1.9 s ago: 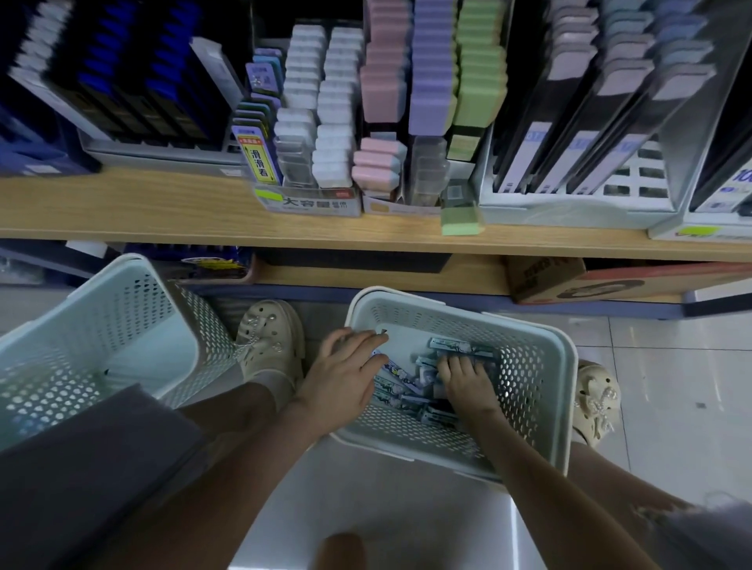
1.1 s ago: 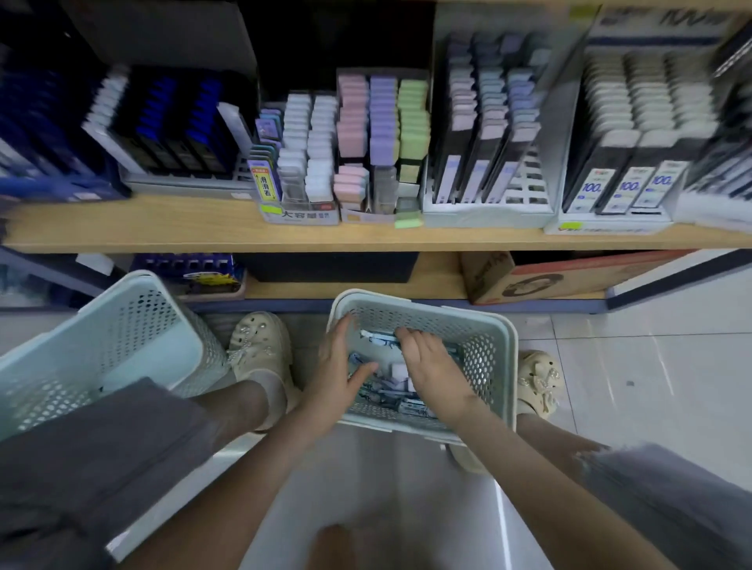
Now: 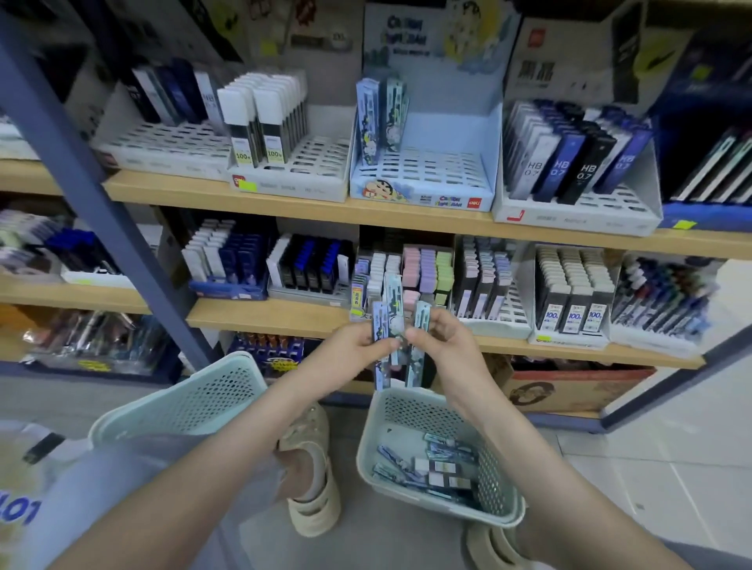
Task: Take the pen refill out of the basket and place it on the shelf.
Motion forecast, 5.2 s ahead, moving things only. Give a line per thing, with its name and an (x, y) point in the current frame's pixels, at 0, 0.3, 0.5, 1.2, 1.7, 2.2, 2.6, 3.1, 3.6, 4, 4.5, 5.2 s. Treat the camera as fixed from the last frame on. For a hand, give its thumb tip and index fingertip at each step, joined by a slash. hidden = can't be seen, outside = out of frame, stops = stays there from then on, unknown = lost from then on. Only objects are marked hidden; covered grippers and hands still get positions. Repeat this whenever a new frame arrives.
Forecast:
green pen refill case: (418, 341) (409, 243) (414, 157) (413, 124) (401, 113) (395, 112) (386, 120) (397, 122) (395, 123) (391, 116) (384, 105) (384, 105)
green pen refill case: (396, 315) (368, 241) (331, 181) (320, 110) (334, 98) (324, 103) (326, 102) (326, 103) (331, 101) (362, 113) (408, 105) (396, 109)
blue pen refill case: (381, 343) (353, 269) (320, 218) (317, 151) (333, 139) (324, 141) (325, 140) (324, 140) (327, 138) (347, 152) (328, 143) (333, 107)
left hand: (400, 341)/(409, 341) (373, 265)/(381, 270) (342, 206)/(353, 219) (334, 136)/(347, 134) (349, 123)/(362, 117) (339, 129)/(353, 127) (340, 127)/(354, 123) (339, 128)/(352, 125) (344, 128)/(355, 117) (368, 142)/(382, 137) (342, 131)/(356, 136) (349, 98)/(368, 101)
right hand: (404, 331)/(406, 317) (408, 238)/(404, 233) (425, 145)/(423, 153) (423, 100)/(431, 91) (408, 96)/(415, 99) (394, 112)/(384, 57) (388, 111)/(362, 62) (389, 127)/(390, 81) (398, 106)/(387, 81) (372, 85)/(367, 42) (414, 89)/(420, 57) (395, 110)/(396, 61)

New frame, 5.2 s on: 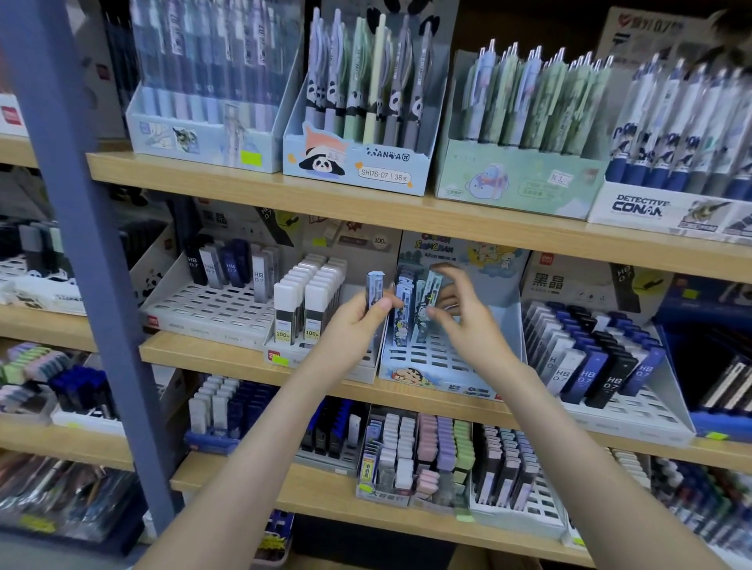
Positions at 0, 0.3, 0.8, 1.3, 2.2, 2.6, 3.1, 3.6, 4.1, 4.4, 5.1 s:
blue pen refill case: (375, 303) (377, 303) (374, 306) (368, 306) (368, 312) (409, 316) (406, 318) stops
left hand: (390, 298)/(407, 303) (390, 298)/(407, 301) (388, 301)/(405, 304) (381, 302)/(400, 304) (378, 308)/(396, 317) (401, 333)/(402, 320) (399, 388)/(398, 361) (398, 391)/(398, 362) outside/(430, 568) outside outside
right hand: (427, 304)/(430, 266) (422, 308)/(420, 264) (424, 308)/(431, 261) (438, 305)/(456, 266) (427, 316)/(424, 276) (428, 297)/(429, 291) (411, 305)/(397, 289) (408, 320)/(400, 286) (453, 565)/(443, 532) outside outside

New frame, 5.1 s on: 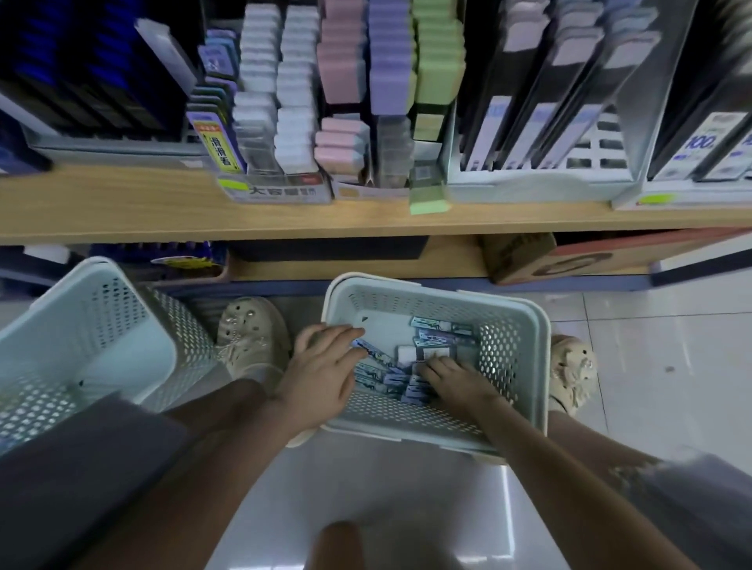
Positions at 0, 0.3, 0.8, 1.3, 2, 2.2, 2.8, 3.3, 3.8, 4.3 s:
blue pen refill case: hidden hidden hidden hidden hidden hidden (401, 306) (179, 318) hidden hidden
left hand: (350, 367)/(361, 353) (348, 368)/(360, 356) (347, 370)/(359, 358) (348, 371)/(359, 360) (348, 371)/(360, 360) (348, 371)/(360, 360) (409, 364)/(397, 321) (227, 350)/(280, 321) unknown
right hand: (431, 392)/(416, 357) (439, 372)/(419, 343) (442, 381)/(424, 344) (438, 370)/(418, 341) (434, 371)/(418, 346) (444, 396)/(430, 373) (393, 338)/(391, 318) (267, 324)/(265, 325) unknown

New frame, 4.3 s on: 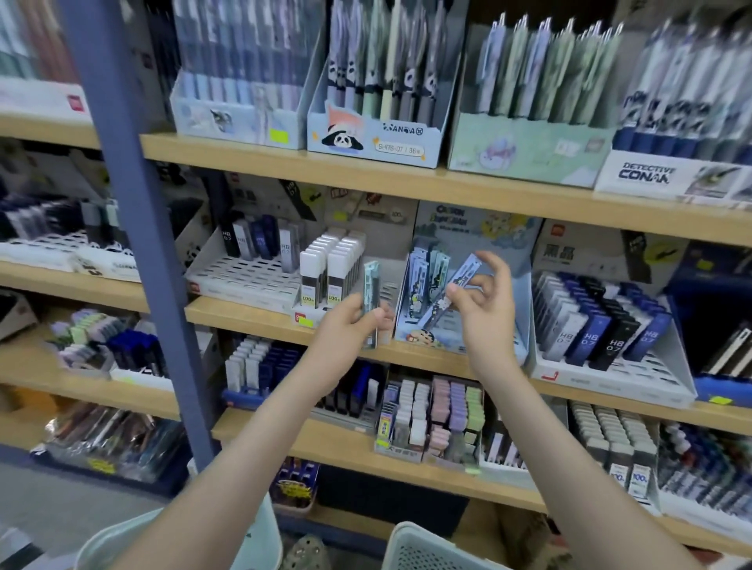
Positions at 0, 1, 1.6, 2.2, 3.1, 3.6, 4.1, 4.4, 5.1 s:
blue pen refill case: (450, 291) (412, 292) (417, 281) stops
green pen refill case: (371, 303) (377, 290) (434, 273) (464, 285) (460, 283) (461, 284) (443, 281) (436, 284) (436, 284)
left hand: (380, 309)/(383, 313) (387, 294)/(396, 288) (426, 293)/(427, 286) (437, 275)/(414, 238) (425, 272)/(412, 241) (425, 285)/(411, 245) (429, 336)/(408, 281) (428, 337)/(409, 278) (445, 441)/(449, 406)
right hand: (450, 279)/(476, 249) (413, 299)/(404, 260) (431, 278)/(433, 282) (468, 271)/(470, 273) (454, 256)/(439, 269) (459, 257)/(447, 262) (447, 267)/(433, 249) (438, 276)/(420, 242) (476, 389)/(471, 363)

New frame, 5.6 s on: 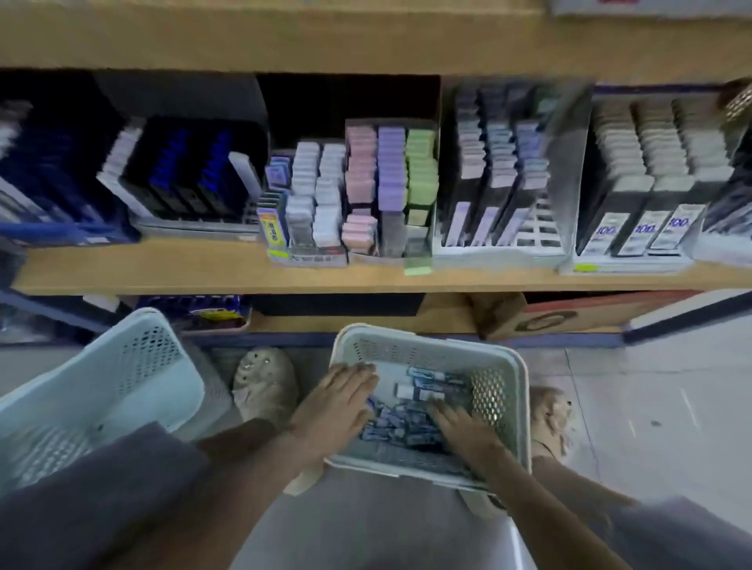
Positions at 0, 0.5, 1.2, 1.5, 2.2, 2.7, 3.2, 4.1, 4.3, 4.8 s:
green pen refill case: hidden hidden hidden hidden (413, 359) (374, 326) hidden outside hidden hidden
green pen refill case: hidden hidden hidden hidden hidden (350, 358) outside outside outside outside
blue pen refill case: hidden hidden hidden hidden hidden (337, 321) outside hidden hidden hidden
left hand: (367, 412)/(367, 387) (355, 422)/(368, 391) (356, 417)/(368, 391) (357, 419)/(369, 393) (413, 404)/(415, 381) (354, 402)/(370, 391) outside/(64, 51) outside outside outside
right hand: (467, 485)/(444, 436) (428, 420)/(399, 391) (426, 421)/(414, 384) (452, 444)/(434, 412) (407, 382)/(394, 375) (356, 359)/(338, 326) unknown

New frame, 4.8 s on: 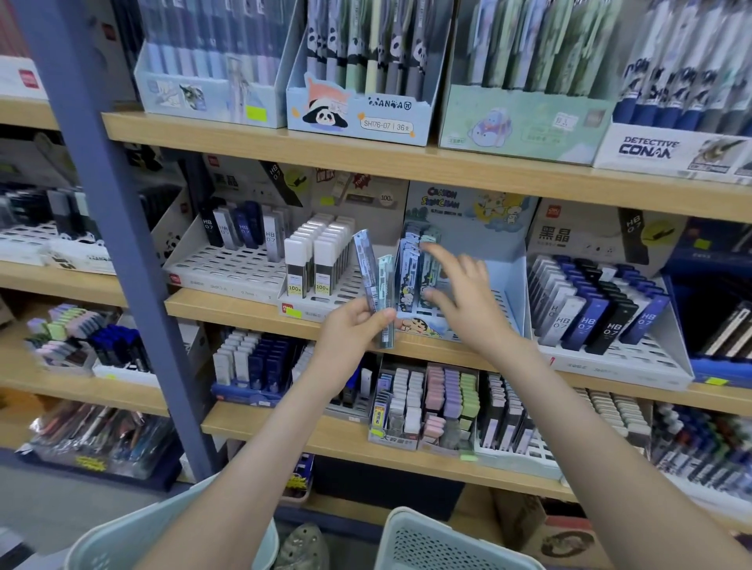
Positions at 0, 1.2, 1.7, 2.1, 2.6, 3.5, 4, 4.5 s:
green pen refill case: (387, 300) (448, 271) (438, 277) (434, 276) stops
blue pen refill case: (367, 269) (355, 245) (386, 234) (387, 235) (393, 246) (482, 253) (459, 252) (462, 252)
left hand: (392, 310)/(397, 303) (379, 277)/(388, 277) (399, 265)/(395, 288) (398, 270)/(385, 292) (398, 281)/(393, 300) (436, 289)/(433, 245) (440, 290)/(434, 246) (441, 293)/(435, 246)
right hand: (426, 285)/(418, 242) (445, 268)/(448, 250) (435, 276)/(436, 238) (438, 273)/(430, 228) (430, 284)/(423, 242) (481, 241)/(485, 243) (471, 234)/(448, 222) (473, 242)/(478, 217)

